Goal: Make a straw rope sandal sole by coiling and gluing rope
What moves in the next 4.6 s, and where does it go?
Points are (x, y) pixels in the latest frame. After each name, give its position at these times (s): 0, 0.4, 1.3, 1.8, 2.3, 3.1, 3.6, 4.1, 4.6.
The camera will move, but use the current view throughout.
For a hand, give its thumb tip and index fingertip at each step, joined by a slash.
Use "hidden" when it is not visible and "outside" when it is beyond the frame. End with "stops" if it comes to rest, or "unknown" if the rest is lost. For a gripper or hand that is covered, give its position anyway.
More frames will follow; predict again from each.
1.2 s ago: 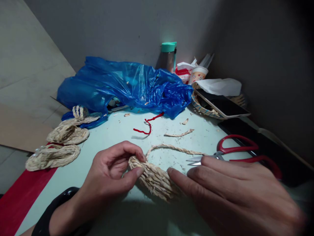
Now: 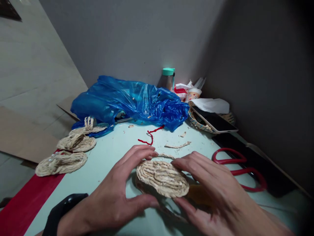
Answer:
coiled straw sandal sole with trailing rope: (162, 179) (163, 189) (164, 188) (163, 186) (163, 186) (166, 167) (161, 184) (161, 191) (147, 168)
left hand: (157, 199)/(158, 157) (149, 185)/(164, 171) (147, 181)/(162, 173) (148, 181)/(161, 174) (149, 183)/(162, 174) (146, 170)/(151, 143) (131, 141)/(151, 158) (158, 207)/(164, 162) (156, 177)/(150, 151)
right hand: (183, 185)/(179, 176) (178, 194)/(172, 180) (174, 197)/(169, 179) (177, 193)/(167, 175) (174, 196)/(165, 178) (182, 180)/(173, 159) (196, 200)/(177, 185) (185, 213)/(163, 209) (191, 171)/(184, 173)

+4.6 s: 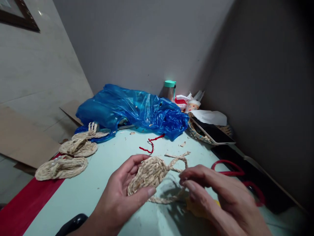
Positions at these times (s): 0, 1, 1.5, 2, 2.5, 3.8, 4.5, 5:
coiled straw sandal sole with trailing rope: (148, 176) (161, 204) (160, 207) (153, 198) (157, 204) hidden (191, 171) (183, 181)
left hand: (157, 186)/(151, 159) (166, 188)/(169, 188) (169, 188)/(175, 189) (160, 180)/(160, 188) (168, 190)/(162, 194) (145, 163)/(144, 155) (143, 176)/(156, 175) (143, 172)/(156, 177)
right hand: (190, 181)/(184, 183) (178, 187)/(180, 195) (177, 182)/(176, 177) (166, 199)/(176, 215) (169, 200)/(174, 225) unknown

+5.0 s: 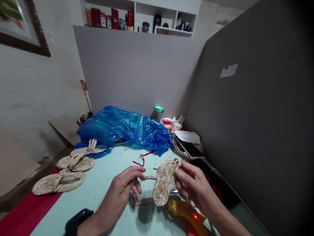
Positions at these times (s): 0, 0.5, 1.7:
coiled straw sandal sole with trailing rope: (165, 182) (164, 189) (150, 201)
left hand: (138, 178)/(147, 181) (146, 182)/(145, 182) (152, 190)/(152, 188)

